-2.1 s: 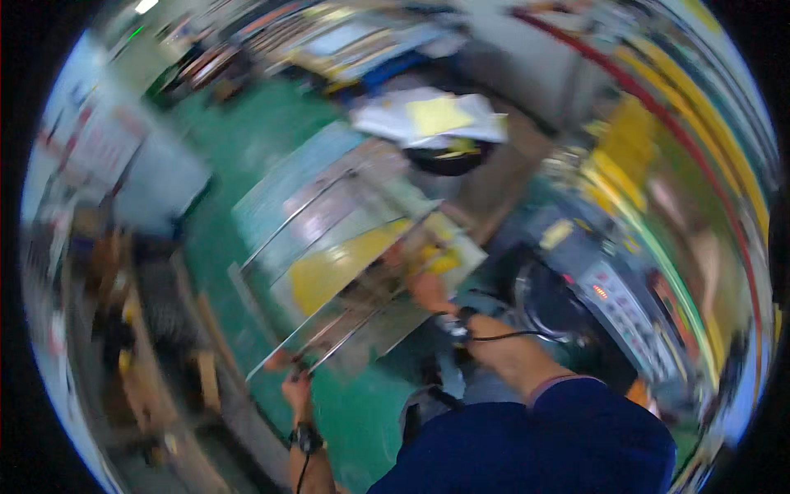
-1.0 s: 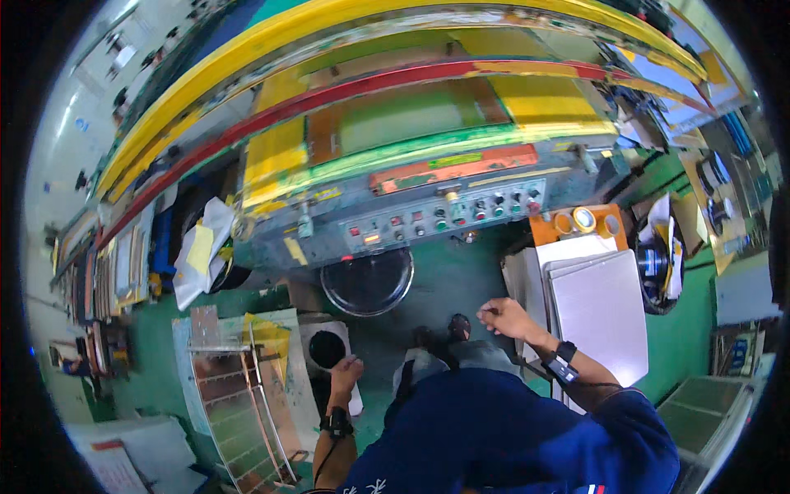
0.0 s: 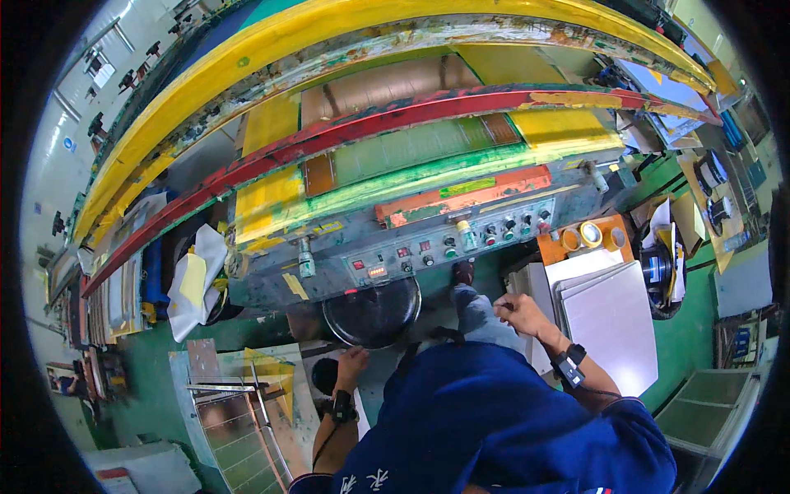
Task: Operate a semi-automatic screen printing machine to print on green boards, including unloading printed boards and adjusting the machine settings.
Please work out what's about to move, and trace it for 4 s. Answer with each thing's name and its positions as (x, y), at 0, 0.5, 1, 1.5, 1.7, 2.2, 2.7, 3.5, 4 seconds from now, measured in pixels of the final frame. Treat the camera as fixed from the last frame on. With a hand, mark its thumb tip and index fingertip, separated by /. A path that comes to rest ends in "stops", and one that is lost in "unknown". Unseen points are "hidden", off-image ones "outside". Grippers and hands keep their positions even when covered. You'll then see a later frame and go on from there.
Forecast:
left hand: (365, 351)/(367, 352) (369, 346)/(369, 343) (370, 333)/(370, 331) (385, 343)/(384, 333) (370, 330)/(370, 322) (391, 260)/(387, 258) (395, 208)/(387, 219) (173, 395)/(186, 405) unknown
right hand: (495, 309)/(496, 309) (497, 307)/(497, 305) (531, 276)/(532, 272) (741, 178)/(736, 183) (709, 44)/(709, 57) outside outside unknown

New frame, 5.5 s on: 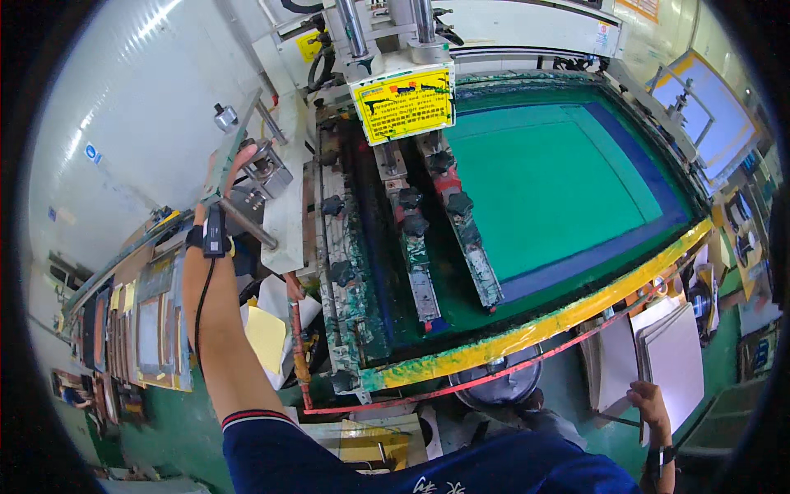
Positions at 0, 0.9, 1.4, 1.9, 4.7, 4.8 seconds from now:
left hand: (247, 146)/(244, 151) (243, 146)/(242, 144) (239, 145)/(242, 145) (242, 148)/(243, 145) (432, 286)/(433, 284) (431, 286)/(432, 283)
right hand: (629, 396)/(631, 388) (625, 404)/(625, 398) (621, 402)/(623, 394) (617, 401)/(616, 398) (630, 292)/(627, 291) (629, 289)/(627, 288)

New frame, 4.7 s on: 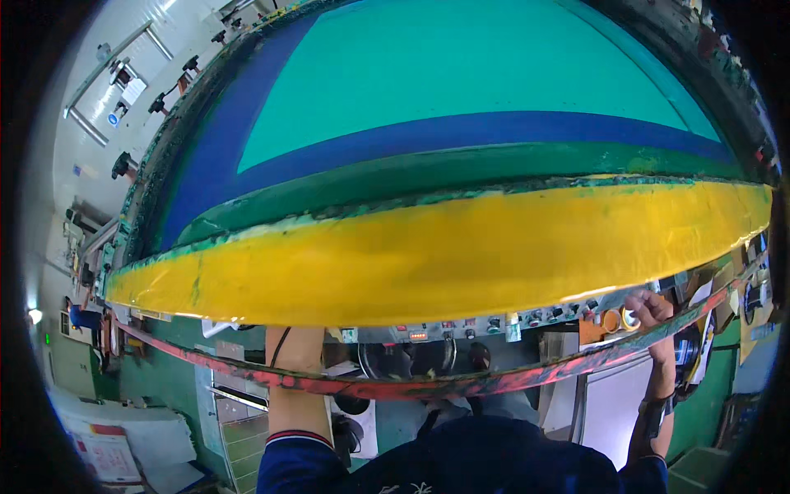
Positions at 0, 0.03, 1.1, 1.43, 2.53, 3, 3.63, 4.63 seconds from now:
green printed circuit board: hidden hidden hidden (464, 283) (465, 454) (480, 453) (492, 453) (500, 449)
left hand: (328, 215)/(334, 213) (327, 214)/(333, 212) (302, 218)/(313, 216) (288, 289)/(303, 280) (300, 450)/(325, 439) (309, 461)/(332, 447) (315, 463)/(335, 449) (323, 436)/(354, 427)
right hand: (635, 305)/(632, 300) (636, 300)/(632, 296) (632, 159)/(601, 159) (645, 194)/(599, 191) (645, 461)/(622, 424) (646, 472)/(630, 425) (643, 481)/(627, 434) (657, 435)/(622, 418)

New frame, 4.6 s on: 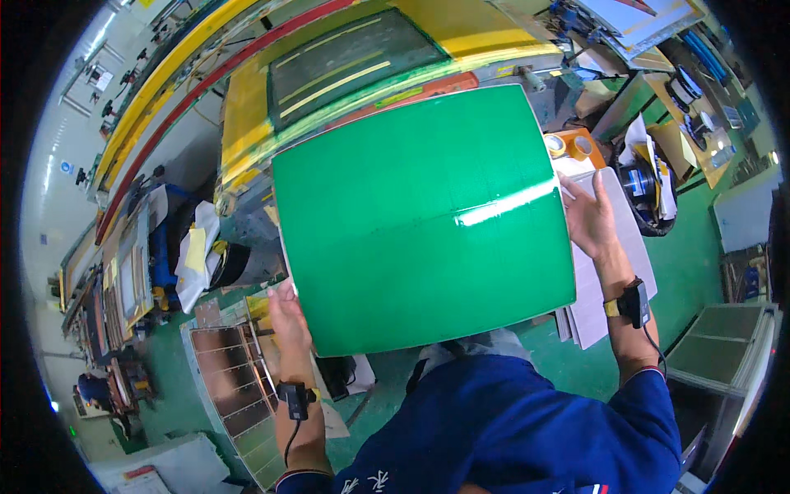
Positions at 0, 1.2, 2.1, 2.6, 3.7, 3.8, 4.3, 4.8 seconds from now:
green printed circuit board: (422, 222) (432, 219) (442, 211) (439, 214) (423, 216) (421, 216) (417, 216) (417, 205)
left hand: (268, 290)/(296, 277) (273, 282)/(300, 270) (271, 285)/(294, 273) (269, 289)/(295, 278) (267, 298)/(292, 279) (266, 298)/(292, 279) (261, 301)/(287, 279) (257, 302)/(284, 279)
right hand: (600, 171)/(552, 175) (602, 180)/(556, 182) (604, 174)/(543, 173) (607, 171)/(539, 172) (604, 183)/(554, 179) (604, 184)/(555, 179) (610, 186)/(559, 176) (615, 196)/(562, 178)

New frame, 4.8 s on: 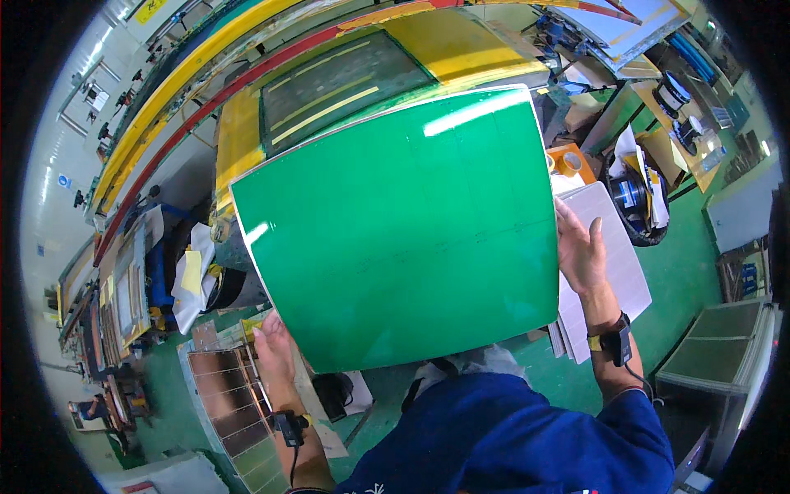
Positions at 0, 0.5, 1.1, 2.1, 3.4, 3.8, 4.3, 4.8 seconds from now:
green printed circuit board: (405, 235) (400, 242) (398, 259) (396, 265) (396, 247) (392, 241) stops
left hand: (253, 329)/(279, 306) (251, 314)/(281, 310) (260, 293)/(286, 303) (250, 313)/(272, 324) (256, 307)/(273, 311) (255, 306)/(273, 306) (259, 309)/(276, 305) (262, 315)/(278, 310)
right hand: (602, 216)/(549, 200) (594, 204)/(547, 194) (581, 201)/(539, 203) (543, 188)/(499, 201) (551, 192)/(506, 191) (561, 194)/(515, 189) (566, 208)/(526, 193) (565, 211)/(527, 192)

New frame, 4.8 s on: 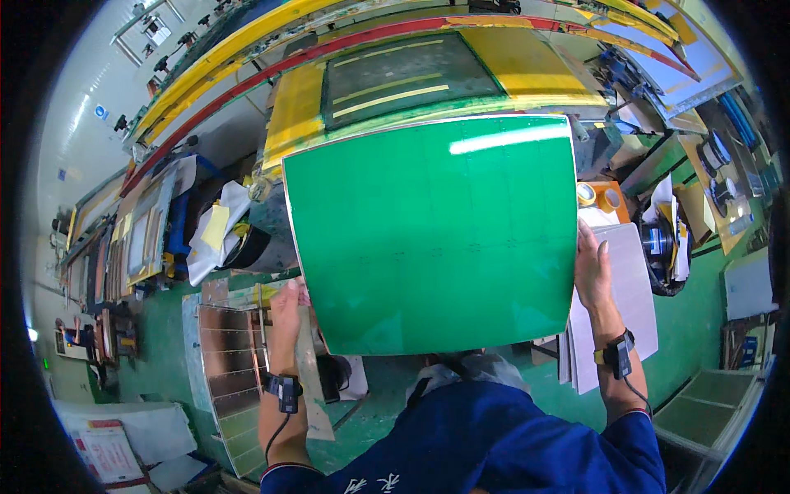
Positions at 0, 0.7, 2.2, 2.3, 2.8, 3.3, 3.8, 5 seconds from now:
green printed circuit board: (437, 238) (355, 260) (177, 389) (178, 389) (186, 388) (196, 369) stops
left hand: (291, 282)/(307, 280) (224, 314)/(252, 316) (229, 458)/(223, 457) (230, 459)/(223, 459) (231, 464)/(219, 464) outside (203, 392)/(202, 370) (330, 267)/(333, 255)
right hand: (608, 243)/(574, 217) (554, 195)/(515, 196) (158, 316)/(159, 315) (159, 315)/(158, 315) (177, 312)/(174, 317) (207, 254)/(205, 254) (394, 239)/(392, 242) (501, 176)/(485, 190)

